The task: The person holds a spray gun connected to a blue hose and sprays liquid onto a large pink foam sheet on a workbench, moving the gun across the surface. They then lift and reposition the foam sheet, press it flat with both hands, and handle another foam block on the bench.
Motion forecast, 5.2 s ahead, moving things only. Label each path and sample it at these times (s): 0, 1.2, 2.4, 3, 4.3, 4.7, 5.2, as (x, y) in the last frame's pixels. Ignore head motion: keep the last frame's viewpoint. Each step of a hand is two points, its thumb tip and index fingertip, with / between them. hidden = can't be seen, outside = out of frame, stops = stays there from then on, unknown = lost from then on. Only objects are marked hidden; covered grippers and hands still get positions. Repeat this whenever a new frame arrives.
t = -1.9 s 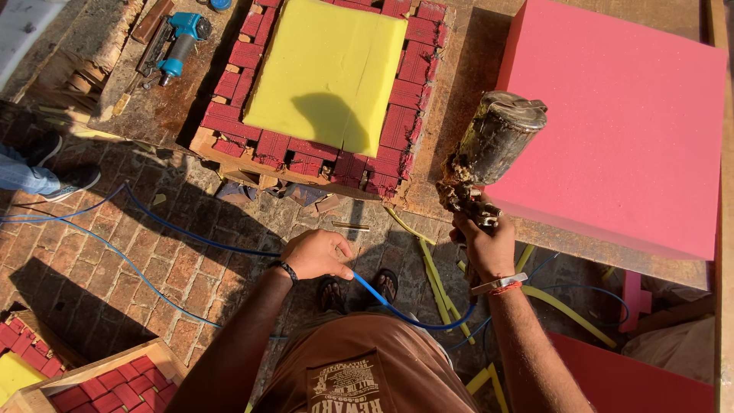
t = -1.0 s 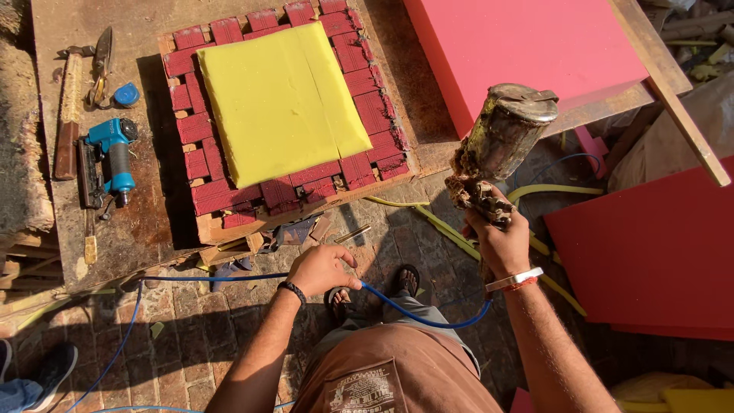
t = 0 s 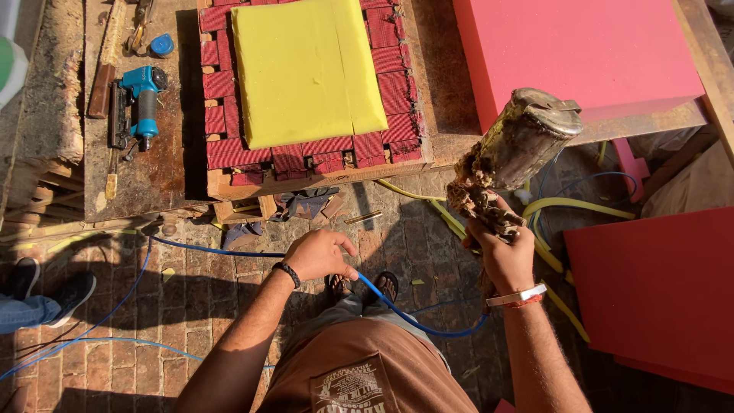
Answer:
glue-crusted metal spray gun: (505, 163) (429, 199) (377, 197) (316, 211) (245, 192) (245, 167) (244, 153)
blue air hose: (372, 288) (218, 294) (213, 295) (170, 288) (138, 275) (137, 266) (133, 255)
left hand: (354, 279)/(349, 257) (214, 283)/(196, 278) (200, 280)/(188, 275) (170, 272)/(160, 262) (141, 255)/(135, 245) (140, 252)/(131, 243) (131, 242)/(121, 232)
right hand: (471, 219)/(479, 192) (387, 244)/(408, 220) (351, 258)/(367, 228) (287, 269)/(308, 241) (220, 255)/(244, 224) (225, 237)/(251, 202) (225, 217)/(256, 185)

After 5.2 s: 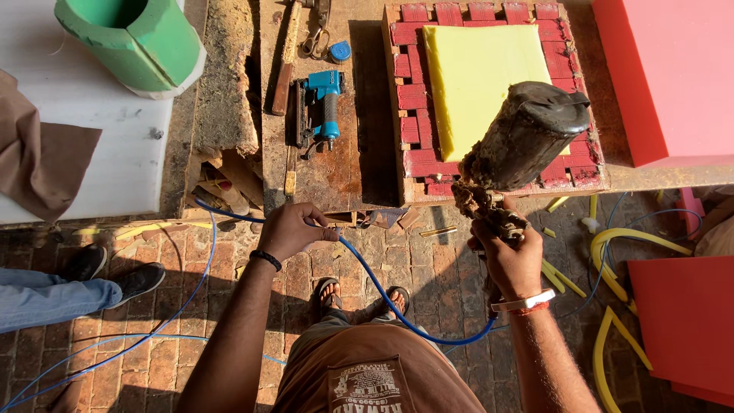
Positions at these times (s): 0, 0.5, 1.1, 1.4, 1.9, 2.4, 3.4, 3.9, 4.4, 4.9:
glue-crusted metal spray gun: (507, 163) (506, 131) (504, 94) (503, 69) (489, 28) outside (554, 171) (631, 199) (671, 204) (711, 215)
blue air hose: (354, 251) (363, 241) (365, 226) (358, 194) (340, 158) (340, 146) (427, 248) (461, 262) (477, 261) (498, 261)
left hand: (338, 238)/(321, 229) (344, 228)/(328, 224) (342, 216)/(325, 215) (340, 186)/(323, 183) (325, 155)/(311, 154) (323, 149)/(312, 150) (407, 235)/(394, 227) (438, 248)/(423, 240) (455, 247)/(438, 237) (476, 245)/(461, 237)
right hand: (478, 221)/(500, 193) (481, 194)/(503, 164) (485, 156)/(501, 126) (479, 130)/(495, 102) (460, 88)/(472, 64) (472, 49)/(490, 23) (536, 221)/(549, 194) (597, 243)/(604, 223) (626, 247)/(637, 224) (660, 255)/(676, 234)

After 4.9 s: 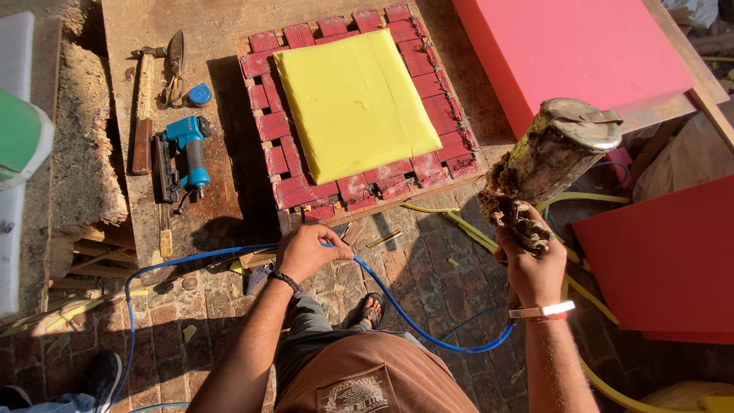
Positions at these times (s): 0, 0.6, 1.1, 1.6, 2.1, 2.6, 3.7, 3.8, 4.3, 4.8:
glue-crusted metal spray gun: (536, 178) (564, 145) (539, 67) outside outside outside outside outside (522, 11) (556, 51)
blue air hose: (367, 268) (376, 254) (361, 215) (369, 186) (355, 186) (315, 182) (345, 176) (357, 176) (407, 192) (409, 212)
left hand: (351, 256)/(338, 251) (358, 245)/(341, 240) (345, 212)/(328, 211) (346, 194)/(334, 200) (331, 199)/(318, 208) (294, 195)/(282, 201) (322, 187)/(310, 194) (334, 185)/(322, 192) (380, 196)/(364, 200) (379, 216)/(365, 219)
right hand: (503, 228)/(516, 203) (527, 197)/(537, 173) (505, 125)/(515, 109) (482, 32)/(486, 18) (440, 13)/outside (392, 10)/outside (461, 8)/outside (478, 15)/outside (510, 65)/(509, 56) (534, 105)/(533, 90)

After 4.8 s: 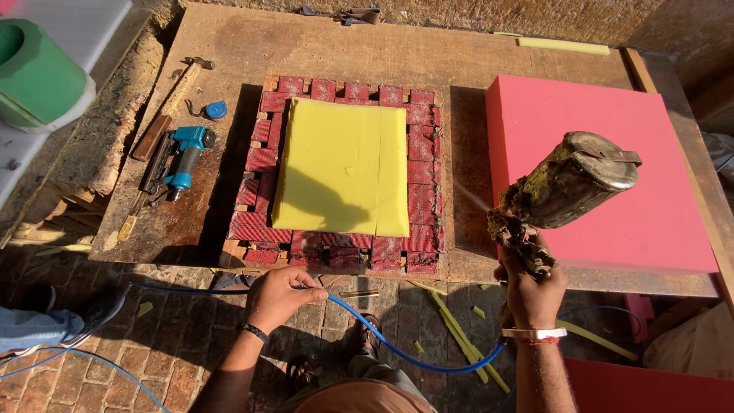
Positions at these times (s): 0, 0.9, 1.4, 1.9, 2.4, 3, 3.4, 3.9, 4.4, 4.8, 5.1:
glue-crusted metal spray gun: (545, 206) (499, 316) (393, 248) (359, 216) (352, 98) (380, 33) (486, 81) (472, 222) (400, 163) (411, 103) (430, 157)
blue air hose: (346, 307) (302, 375) (250, 359) (242, 351) (247, 310) (274, 264) (323, 261) (318, 319) (271, 312) (269, 288) (303, 296)
left hand: (324, 296)/(310, 292) (292, 354)/(278, 342) (241, 339)/(228, 332) (229, 333)/(218, 326) (234, 307)/(225, 304) (257, 271)/(245, 277) (302, 261)/(291, 260) (306, 304)/(295, 295) (258, 300)/(246, 293) (254, 280)/(240, 275) (285, 283)/(273, 274)
right hand: (507, 251)/(513, 235) (460, 367)/(475, 338) (374, 313)/(381, 287) (348, 284)/(368, 248) (345, 166)/(360, 135) (372, 91)/(380, 81) (461, 133)/(467, 120) (446, 273)/(455, 248) (382, 231)/(399, 194) (390, 172)/(407, 136) (418, 217)/(427, 191)

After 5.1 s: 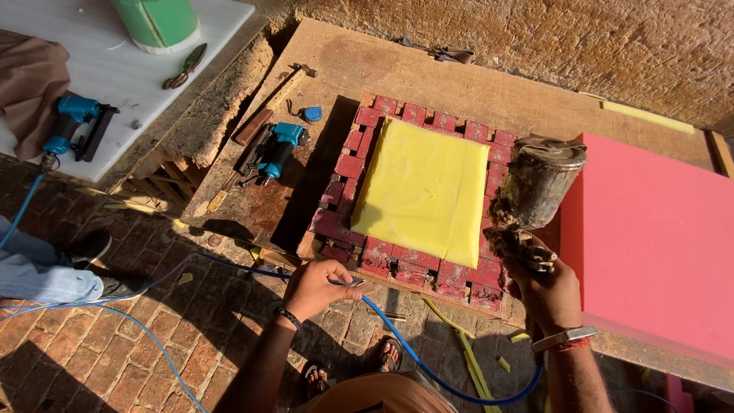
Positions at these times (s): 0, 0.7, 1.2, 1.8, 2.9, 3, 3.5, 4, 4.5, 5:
glue-crusted metal spray gun: (531, 206) (588, 200) (592, 219) (563, 286) outside outside outside outside (723, 227) (724, 182)
blue air hose: (376, 310) (391, 295) (390, 302) (389, 332) (521, 412) outside (577, 366) (559, 328) (574, 324) (583, 307)
left hand: (358, 293)/(346, 282) (371, 280)/(358, 273) (373, 283)/(361, 276) (379, 306)/(369, 295) (495, 378)/(472, 367) (517, 388)/(492, 378) (540, 340)/(522, 338) (519, 310)/(505, 316) (532, 310)/(517, 319) (542, 302)/(526, 309)
right hand: (508, 262)/(519, 238) (547, 248)/(560, 225) (546, 264)/(560, 243) (522, 331)/(534, 307) outside outside outside (728, 313)/(728, 290) (710, 278)/(707, 252) (705, 228)/(700, 210)

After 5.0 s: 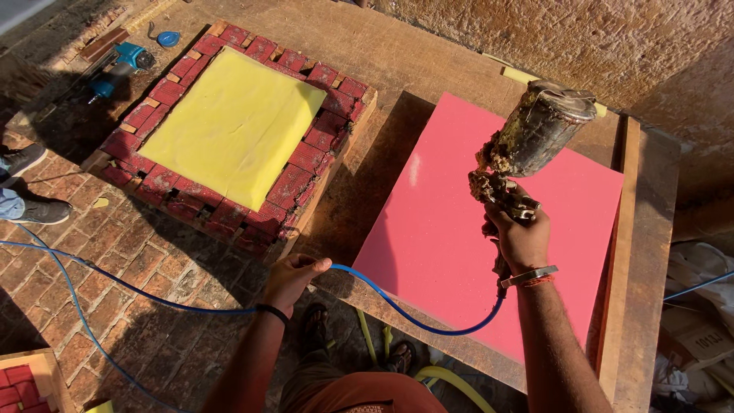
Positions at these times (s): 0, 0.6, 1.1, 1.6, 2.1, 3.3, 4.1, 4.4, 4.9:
glue-crusted metal spray gun: (520, 155) (553, 102) (599, 115) (666, 149) (729, 184) outside outside outside outside
blue air hose: (352, 272) (355, 255) (381, 260) (418, 269) (452, 282) (478, 323) (437, 385) (412, 411) (353, 404)
left hand: (326, 262)/(318, 268) (325, 253)/(321, 266) (349, 255)/(342, 266) (383, 259)/(369, 260) (413, 271)/(403, 282) (439, 303)/(431, 306) (415, 354)/(405, 348) (393, 376)/(385, 367) (339, 368)/(333, 357)
right hand: (490, 205)/(498, 185) (515, 149)/(525, 135) (553, 161)/(560, 152) (611, 186)/(612, 184) (665, 213)/(666, 210) (700, 308)/(696, 303) outside outside outside

